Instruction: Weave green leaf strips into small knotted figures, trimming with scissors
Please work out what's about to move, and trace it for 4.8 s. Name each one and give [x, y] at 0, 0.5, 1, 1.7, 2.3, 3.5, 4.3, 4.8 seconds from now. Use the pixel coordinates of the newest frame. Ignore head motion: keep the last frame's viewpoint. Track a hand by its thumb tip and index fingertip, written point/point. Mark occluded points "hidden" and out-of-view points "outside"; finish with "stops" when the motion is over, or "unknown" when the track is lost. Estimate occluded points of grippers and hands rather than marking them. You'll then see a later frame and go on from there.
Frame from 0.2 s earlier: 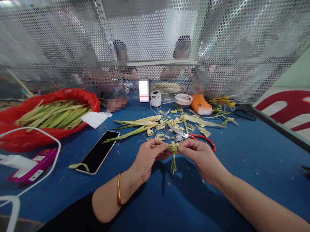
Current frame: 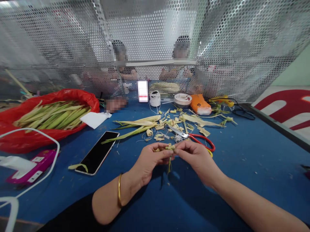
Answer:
small knotted green leaf figure: [170, 150] [170, 151] [167, 149] [163, 147] [154, 138] [151, 136] stops
scissors with red and yellow handles: [190, 137] [190, 137] [190, 137] [190, 137] [190, 136] [186, 146] stops
left hand: [175, 152]/[170, 148] [176, 154]/[170, 149] [173, 150]/[168, 147] [168, 148]/[163, 145] [155, 137]/[156, 137] [151, 132]/[154, 134] stops
right hand: [175, 149]/[177, 153] [175, 149]/[174, 152] [175, 149]/[175, 148] [179, 146]/[180, 149] [202, 143]/[195, 133] [183, 157]/[180, 141] stops

